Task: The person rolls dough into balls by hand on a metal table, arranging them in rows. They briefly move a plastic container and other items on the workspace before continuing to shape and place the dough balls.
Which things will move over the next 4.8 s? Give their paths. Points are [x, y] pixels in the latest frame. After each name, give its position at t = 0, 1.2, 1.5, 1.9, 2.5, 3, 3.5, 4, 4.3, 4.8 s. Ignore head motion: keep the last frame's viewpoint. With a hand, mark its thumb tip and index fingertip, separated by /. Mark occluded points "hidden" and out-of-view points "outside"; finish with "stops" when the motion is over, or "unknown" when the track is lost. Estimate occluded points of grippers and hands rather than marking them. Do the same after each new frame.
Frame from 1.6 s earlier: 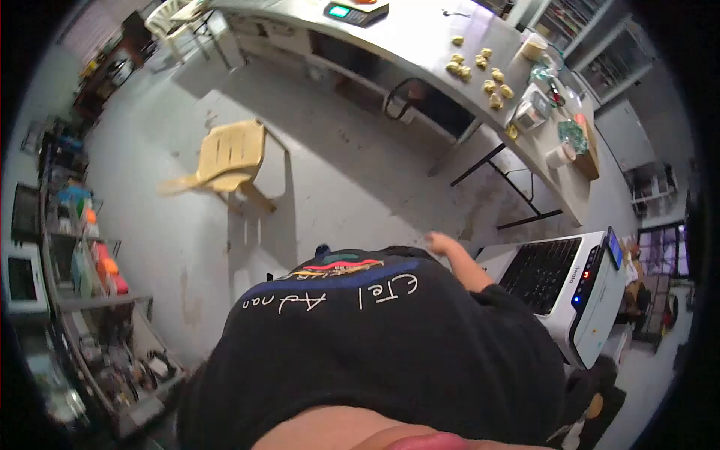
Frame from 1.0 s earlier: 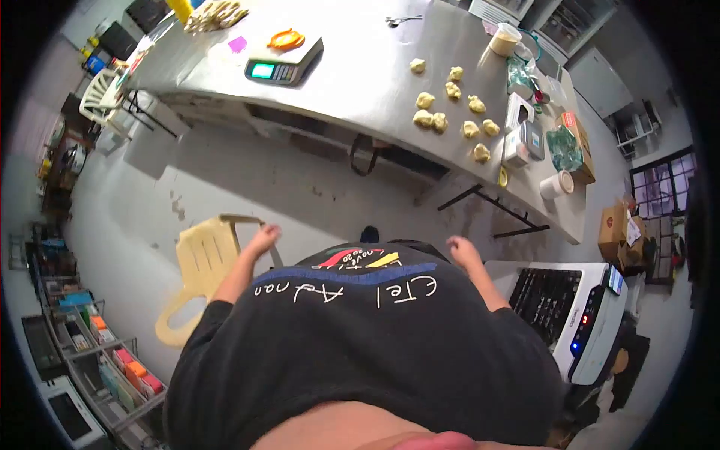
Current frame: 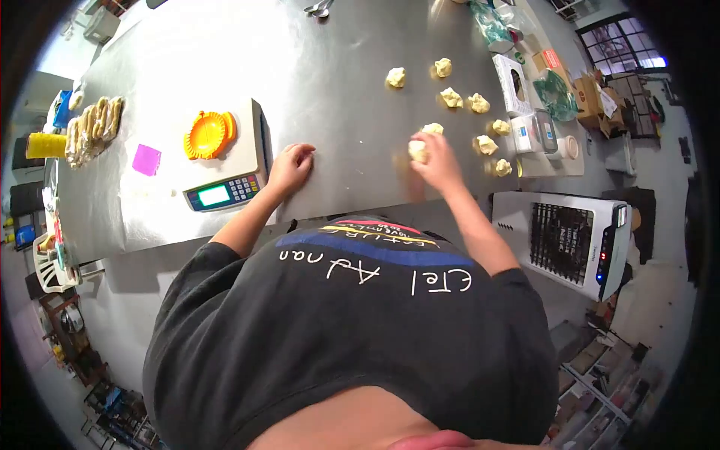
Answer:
dough piece: [417, 150] [350, 178] [359, 143] [312, 183] [318, 186] stops
dough piece: [440, 160] [440, 160] [440, 160] [440, 160] [440, 160] [415, 161] [357, 127] [368, 126] stops
left hand: [310, 159]/[311, 152] [299, 173]/[301, 165] [293, 186]/[294, 177] [280, 216]/[278, 208] [321, 193]/[319, 179] [332, 134]/[333, 125] [292, 166]/[293, 157] [383, 151]/[386, 136] [433, 150]/[442, 124] [490, 157]/[497, 144]
right hand: [416, 162]/[416, 139] [354, 185]/[344, 167] [362, 151]/[355, 135] [323, 191]/[308, 179] [378, 161]/[369, 136] [406, 167]/[413, 147] [355, 132]/[359, 120] [434, 143]/[446, 122] [498, 169]/[517, 157] [507, 160]/[516, 141]

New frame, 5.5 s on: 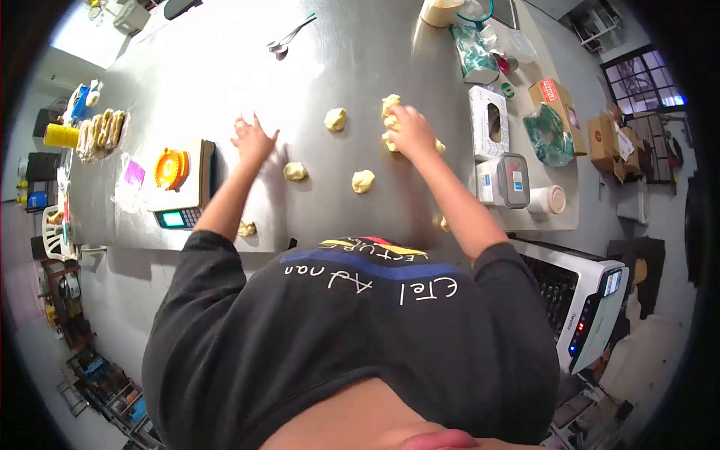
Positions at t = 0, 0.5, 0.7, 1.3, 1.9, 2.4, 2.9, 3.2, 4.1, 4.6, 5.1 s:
dough piece: [329, 158] [252, 136] stops
dough piece: [390, 141] [392, 141] [393, 141] [294, 138] stops
dough piece: [391, 121] [353, 100] stops
dough piece: [438, 146] [438, 146] [438, 146] [438, 146] [425, 134] [436, 132] stops
dough piece: [444, 223] [444, 223] [444, 223] [444, 223] [444, 223] [459, 228] [428, 221] [435, 208] [426, 219] [429, 208] [426, 214]
left hand: [278, 135]/[260, 120] [330, 153]/[340, 135] [272, 104]/[274, 84] [270, 111]/[261, 88] [343, 165]/[340, 142] [464, 236]/[464, 229] [447, 224]/[439, 223] [448, 212]/[443, 211] [445, 223]/[438, 218] [444, 209]/[435, 207] [440, 213]/[435, 204]
right hand: [391, 132]/[392, 115] [371, 123]/[368, 101] [396, 149]/[392, 129] [301, 139]/[290, 124] [418, 137]/[428, 130] [476, 198]/[485, 167] [503, 233]/[510, 217] [499, 226]/[508, 210] [503, 202]/[508, 180] [519, 223]/[532, 209] [502, 227]/[507, 212]

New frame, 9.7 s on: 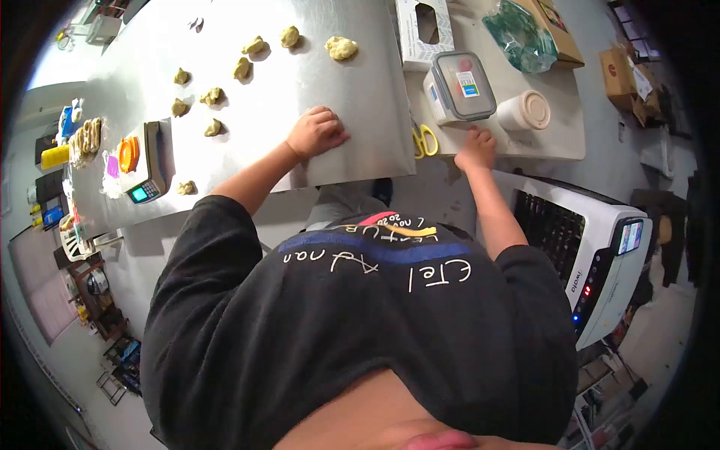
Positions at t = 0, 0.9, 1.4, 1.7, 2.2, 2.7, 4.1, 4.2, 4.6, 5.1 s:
dough piece: [341, 47] [341, 47] [341, 47] [341, 47] [341, 47] [341, 47] [335, 78] [309, 113] [285, 140] [296, 117]
dough piece: [328, 132] [322, 123] [311, 129] [318, 129] [351, 126] [354, 127] [367, 123] stops
left hand: [345, 135]/[338, 131] [341, 126]/[330, 125] [303, 118]/[300, 109] [334, 125]/[324, 115] [362, 125]/[363, 103] [364, 131]/[370, 113] [328, 79]/[336, 69] [299, 113]/[315, 106] [296, 139]/[294, 131] [308, 115]/[299, 118]

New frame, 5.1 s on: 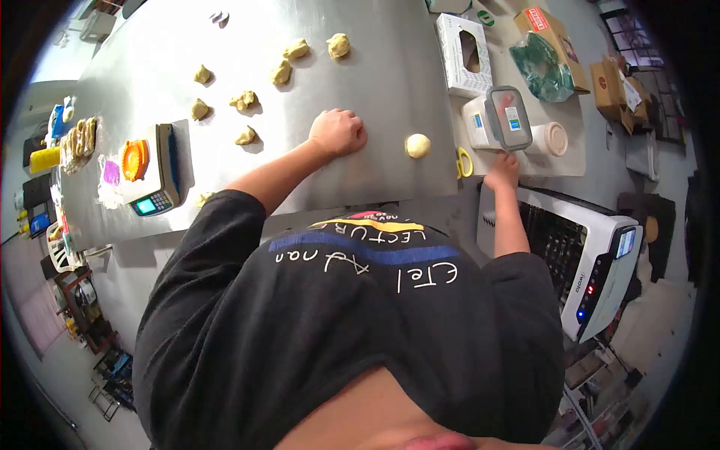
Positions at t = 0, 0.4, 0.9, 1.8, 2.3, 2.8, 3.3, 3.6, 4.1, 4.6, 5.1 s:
dough piece: [347, 133] [338, 147] [348, 139] [343, 146] [349, 128] [332, 150] [344, 144] [344, 139] [337, 138] [337, 140] [335, 145]
left hand: [361, 132]/[351, 134] [330, 140]/[334, 136] [364, 140]/[356, 140] [357, 145]/[356, 130] [365, 123]/[355, 128] [327, 142]/[331, 138] [359, 143]/[348, 145] [356, 131]/[345, 128] [345, 142]/[344, 130] [353, 140]/[343, 141] [347, 152]/[347, 137]

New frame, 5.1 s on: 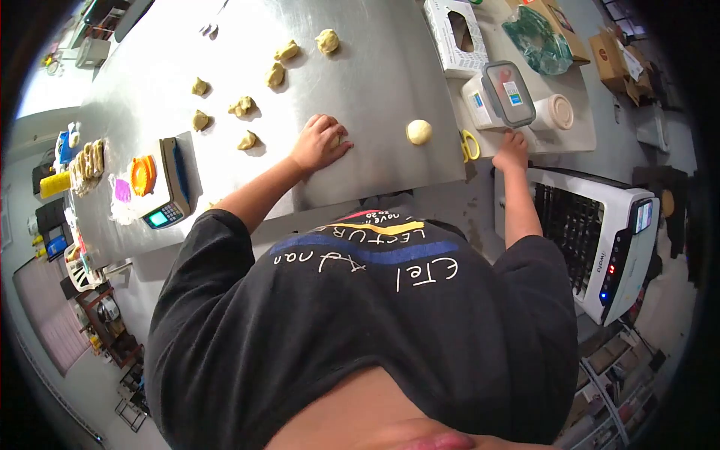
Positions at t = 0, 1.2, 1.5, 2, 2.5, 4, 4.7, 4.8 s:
dough piece: [334, 139] [334, 130] [329, 138] [333, 133] [323, 141] [323, 151] [326, 149] [327, 147]
left hand: [347, 145]/[345, 131] [349, 133]/[340, 128] [336, 149]/[334, 125] [352, 134]/[341, 135] [329, 136]/[324, 121] [325, 140]/[319, 136] [339, 139]/[330, 143] [335, 136]/[322, 140]

